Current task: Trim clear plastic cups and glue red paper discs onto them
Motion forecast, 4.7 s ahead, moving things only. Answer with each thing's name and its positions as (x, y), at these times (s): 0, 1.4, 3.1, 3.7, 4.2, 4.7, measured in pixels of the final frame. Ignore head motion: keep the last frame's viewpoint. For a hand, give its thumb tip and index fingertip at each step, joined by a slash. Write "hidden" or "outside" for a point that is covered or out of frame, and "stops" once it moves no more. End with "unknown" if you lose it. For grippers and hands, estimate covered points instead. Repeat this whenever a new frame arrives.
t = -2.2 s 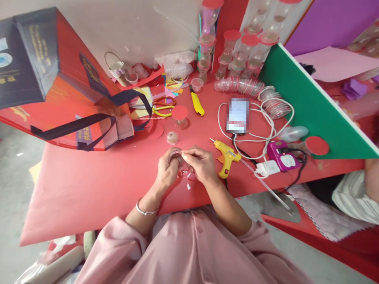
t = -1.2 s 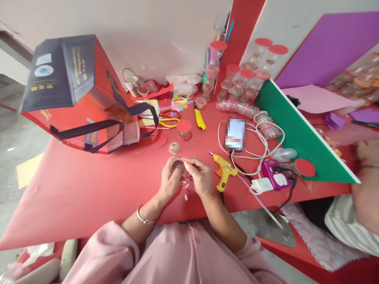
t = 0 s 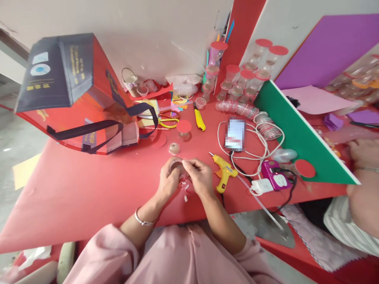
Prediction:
left hand: (179, 172)/(183, 166) (175, 171)/(179, 167) (179, 162)/(180, 163) (182, 166)/(184, 166) (181, 161)/(178, 164) (180, 167)/(181, 167)

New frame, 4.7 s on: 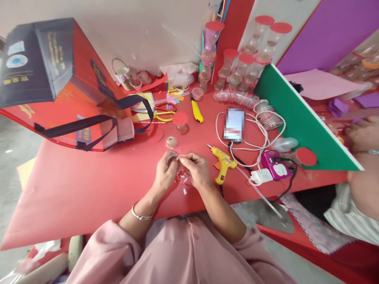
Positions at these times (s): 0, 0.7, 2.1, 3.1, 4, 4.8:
left hand: (178, 161)/(178, 160) (178, 161)/(179, 163) (169, 159)/(172, 159) (179, 159)/(181, 152) (161, 151)/(172, 154) (165, 151)/(174, 154)
right hand: (181, 158)/(181, 161) (189, 149)/(185, 156) (179, 160)/(175, 156) (187, 155)/(184, 154) (184, 157)/(179, 152) (181, 158)/(180, 146)

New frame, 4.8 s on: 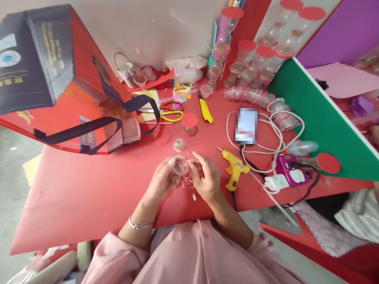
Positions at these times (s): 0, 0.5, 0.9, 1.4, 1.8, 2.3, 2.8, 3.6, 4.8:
small clear plastic cup: (179, 166) (176, 165) (175, 165) (177, 165) (179, 170) (187, 180) (185, 179) stops
left hand: (176, 158)/(184, 160) (171, 156)/(180, 159) (171, 156)/(180, 158) (172, 155)/(182, 159) (175, 165)/(183, 162) (195, 173)/(196, 179) (195, 174)/(195, 179) (191, 172)/(194, 180) (192, 172)/(190, 180)
right hand: (192, 165)/(191, 152) (196, 164)/(190, 155) (193, 168)/(194, 155) (196, 169)/(196, 155) (200, 168)/(194, 161) (199, 167)/(194, 157) (196, 168)/(190, 163) (194, 175)/(189, 164) (191, 176)/(186, 167)

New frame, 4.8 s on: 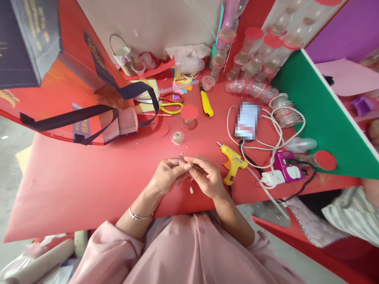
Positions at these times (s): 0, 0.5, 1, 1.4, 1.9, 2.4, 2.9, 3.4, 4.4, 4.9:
small clear plastic cup: (181, 171) (180, 168) (179, 168) (178, 168) (179, 167) (179, 167) (178, 166) (179, 166) (185, 168) (180, 161)
left hand: (190, 165)/(187, 173) (195, 169)/(191, 168) (193, 167)/(192, 167) (190, 167)/(191, 170) (193, 169)/(190, 168) (191, 164)/(190, 165) (177, 154)/(186, 154) (174, 156)/(179, 159) (178, 158)/(184, 161) (173, 150)/(182, 153)
right hand: (189, 169)/(184, 160) (190, 168)/(186, 157) (193, 165)/(189, 155) (190, 165)/(189, 155) (193, 163)/(192, 154) (195, 160)/(195, 152) (200, 158)/(197, 158) (189, 164)/(187, 160) (196, 158)/(193, 159) (196, 160)/(193, 159)

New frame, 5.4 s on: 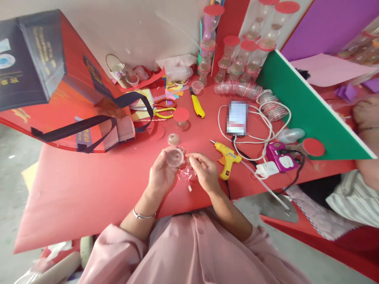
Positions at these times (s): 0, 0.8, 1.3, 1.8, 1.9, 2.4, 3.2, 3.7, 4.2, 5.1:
small clear plastic cup: (175, 159) (182, 156) (181, 154) (183, 156) (183, 156) (185, 159) (188, 164) (187, 163) (189, 164) (189, 165)
left hand: (166, 149)/(175, 149) (174, 155)/(180, 146) (181, 161)/(176, 144) (185, 164)/(179, 146) (186, 164)/(179, 146) (184, 163)/(183, 146) (185, 166)/(187, 149) stops
right hand: (191, 158)/(186, 158) (192, 156)/(189, 165) (193, 155)/(190, 152) (191, 157)/(190, 154) (191, 156)/(191, 154) (194, 155)/(192, 152) (194, 156)/(193, 157) (195, 156)/(192, 156) (196, 156)/(195, 157) (197, 156)/(198, 156)

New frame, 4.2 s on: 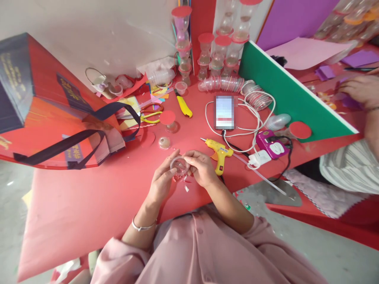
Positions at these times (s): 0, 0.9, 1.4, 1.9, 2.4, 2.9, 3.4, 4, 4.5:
small clear plastic cup: (180, 166) (181, 167) (181, 167) (180, 167) (181, 165) (173, 159) (176, 162) (178, 163) (175, 164)
left hand: (175, 168)/(176, 151) (176, 168)/(177, 152) (176, 168)/(177, 152) (176, 168)/(177, 152) (177, 167)/(179, 153) (172, 163)/(172, 150) (175, 165)/(175, 150) (179, 167)/(178, 151) (168, 160)/(177, 159)
right hand: (185, 157)/(185, 158) (186, 156)/(188, 156) (187, 156)/(189, 156) (188, 157)/(188, 156) (186, 153)/(187, 161) (187, 151)/(187, 158) (185, 156)/(182, 154) (186, 154)/(186, 157) (183, 159)/(178, 152)

